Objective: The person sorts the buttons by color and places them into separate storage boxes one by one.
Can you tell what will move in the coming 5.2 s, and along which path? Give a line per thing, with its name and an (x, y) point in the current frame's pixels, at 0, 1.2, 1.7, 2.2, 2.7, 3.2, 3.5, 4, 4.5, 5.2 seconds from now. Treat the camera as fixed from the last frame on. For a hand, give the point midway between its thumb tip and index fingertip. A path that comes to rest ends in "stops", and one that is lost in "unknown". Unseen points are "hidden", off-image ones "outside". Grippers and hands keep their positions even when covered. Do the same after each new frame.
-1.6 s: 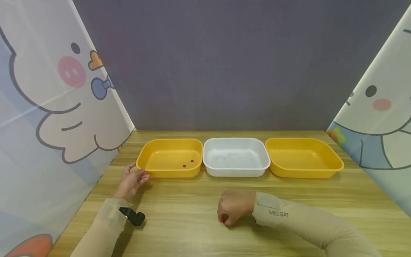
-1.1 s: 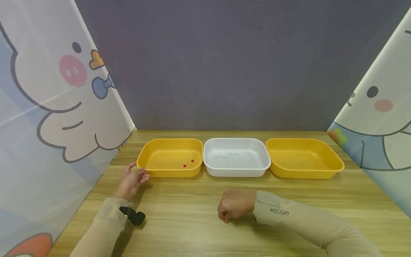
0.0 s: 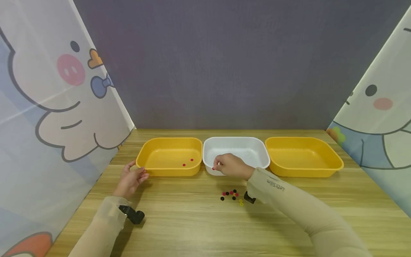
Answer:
small red button: (214, 168) (206, 154) (199, 150) (196, 151) (193, 149) (188, 148) (186, 147) (183, 146) (185, 161) (185, 161)
right hand: (214, 171) (205, 156) (199, 152) (196, 153) (192, 150) (187, 149) (185, 148) (182, 147) (183, 145) (192, 155)

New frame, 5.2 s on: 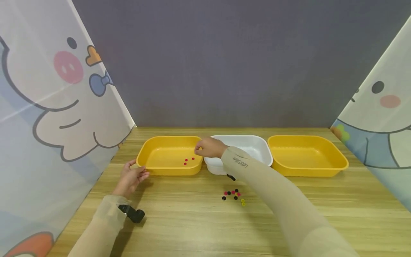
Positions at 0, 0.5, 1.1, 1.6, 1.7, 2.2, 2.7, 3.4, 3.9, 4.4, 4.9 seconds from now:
small red button: (225, 193) (225, 193) (225, 193) (225, 193) (225, 193) (225, 193) (225, 194) (225, 193) (224, 193) (222, 184) (218, 173)
right hand: (193, 155) (207, 168) (219, 183) (224, 192) (225, 193) (227, 200) (228, 201) (227, 201) (228, 203) (223, 190) (219, 179)

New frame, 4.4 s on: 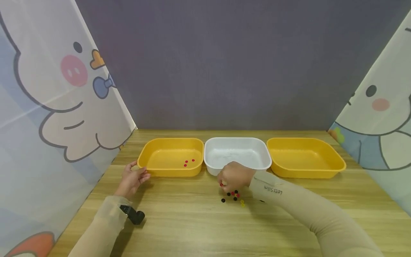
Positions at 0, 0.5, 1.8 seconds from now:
small red button: (222, 185) (218, 174) (209, 163)
right hand: (223, 191) (219, 179) (209, 167)

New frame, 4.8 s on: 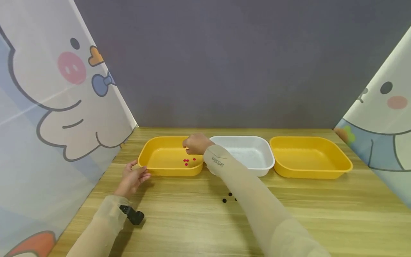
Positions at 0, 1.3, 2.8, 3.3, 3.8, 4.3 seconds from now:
right hand: (183, 151) (210, 166) (236, 196) (238, 198) stops

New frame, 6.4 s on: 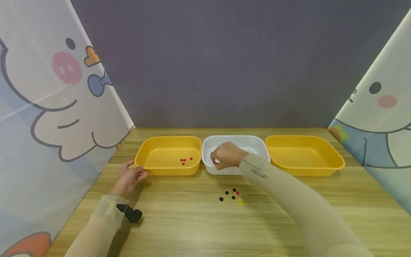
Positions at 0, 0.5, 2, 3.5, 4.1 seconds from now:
small red button: (214, 162) (206, 154) (186, 151) (184, 146) (189, 156)
right hand: (216, 165) (207, 158) (186, 156) (184, 149) (187, 149)

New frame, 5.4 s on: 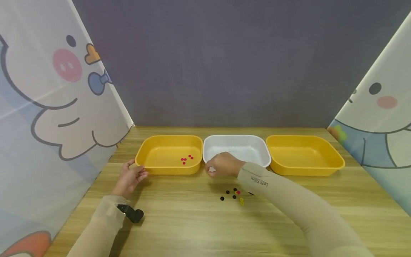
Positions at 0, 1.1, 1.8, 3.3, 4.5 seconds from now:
small red button: (238, 192) (238, 192) (239, 193) (237, 187) (225, 168)
right hand: (208, 176) (241, 194) (241, 197) (241, 194) (227, 172)

